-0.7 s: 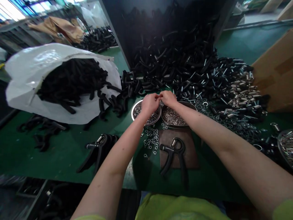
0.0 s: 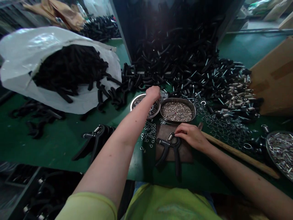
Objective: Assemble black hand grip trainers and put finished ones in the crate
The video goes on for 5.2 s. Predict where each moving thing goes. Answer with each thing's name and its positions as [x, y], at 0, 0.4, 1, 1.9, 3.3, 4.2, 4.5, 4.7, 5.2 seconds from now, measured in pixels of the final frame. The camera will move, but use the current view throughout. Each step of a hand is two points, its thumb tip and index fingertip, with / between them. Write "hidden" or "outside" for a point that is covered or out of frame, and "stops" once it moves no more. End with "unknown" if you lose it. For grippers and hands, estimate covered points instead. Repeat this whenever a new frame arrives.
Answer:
wooden-handled hammer: [231, 150] [231, 150] [231, 150] [212, 137] [203, 144] [200, 152] [200, 154] [222, 174] [224, 164]
left hand: [159, 96]/[157, 93] [161, 93]/[160, 91] [169, 142]/[167, 143] [175, 147]/[171, 145] [174, 146]/[170, 145] [174, 149]/[171, 146] [170, 154]/[165, 140] [167, 157]/[164, 152] [167, 155]/[164, 153]
right hand: [176, 134]/[176, 136] [174, 134]/[173, 135] [172, 135]/[172, 134] [216, 142]/[208, 133] [210, 152]/[199, 142] [207, 160]/[197, 149] [209, 167]/[198, 152] [215, 179]/[199, 162] [216, 175]/[201, 159]

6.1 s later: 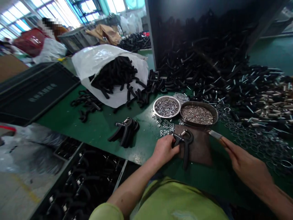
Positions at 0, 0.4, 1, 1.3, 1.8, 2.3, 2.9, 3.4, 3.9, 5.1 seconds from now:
wooden-handled hammer: [224, 143] [234, 147] [234, 146] [265, 167] stops
black hand grip trainer: [183, 145] [122, 127] [117, 127] stops
black plastic grip handle: hidden hidden [170, 87] [173, 84] [159, 96] [159, 127] [177, 144] [186, 154] [202, 157] [204, 155]
silver coil spring: hidden hidden hidden hidden hidden [246, 122] [198, 150] [205, 146] [209, 147] [213, 149]
left hand: [176, 146]/[173, 144] [118, 127]/[117, 126] [173, 88]/[171, 83] [177, 87]/[175, 84] [164, 93]/[159, 92] [157, 127]/[159, 128] [195, 150]/[192, 146] [199, 152]/[195, 151] [221, 173]/[213, 164] [212, 154]/[208, 161]
right hand: [226, 151]/[221, 137] [243, 158]/[236, 145] [241, 136]/[234, 130] [261, 116]/[255, 116] unknown

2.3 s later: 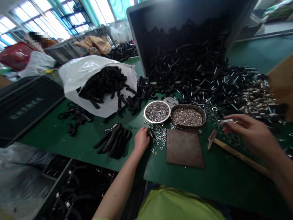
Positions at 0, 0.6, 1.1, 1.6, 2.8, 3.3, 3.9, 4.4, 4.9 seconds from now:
black plastic grip handle: [150, 133] [166, 150] [176, 159] [192, 161] [194, 158] [178, 152] [178, 148] [175, 147] [172, 146]
silver coil spring: [228, 122] [185, 155] [192, 149] [197, 149] [201, 151] [180, 135] [174, 135] [171, 135] [167, 134]
adjustment screw with black knob: hidden hidden hidden hidden hidden [203, 106] [185, 146] [181, 145] [179, 145]
left hand: [148, 134]/[151, 134] [183, 155]/[181, 150] [188, 156]/[185, 155] [210, 176]/[203, 167] [200, 157]/[199, 164] [175, 136]/[183, 147] [177, 140]/[179, 142] [176, 142]/[178, 142] [172, 141]/[173, 141]
right hand: [226, 121]/[223, 119] [186, 158]/[188, 158] [190, 150]/[189, 146] [196, 153]/[192, 146] [203, 140]/[200, 145] [202, 108]/[201, 106] [195, 151]/[184, 147] [185, 146]/[181, 145] [181, 149]/[177, 140]

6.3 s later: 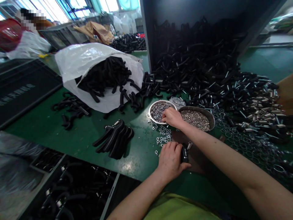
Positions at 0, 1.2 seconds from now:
right hand: [162, 120]/[163, 120] [185, 125]/[183, 127]

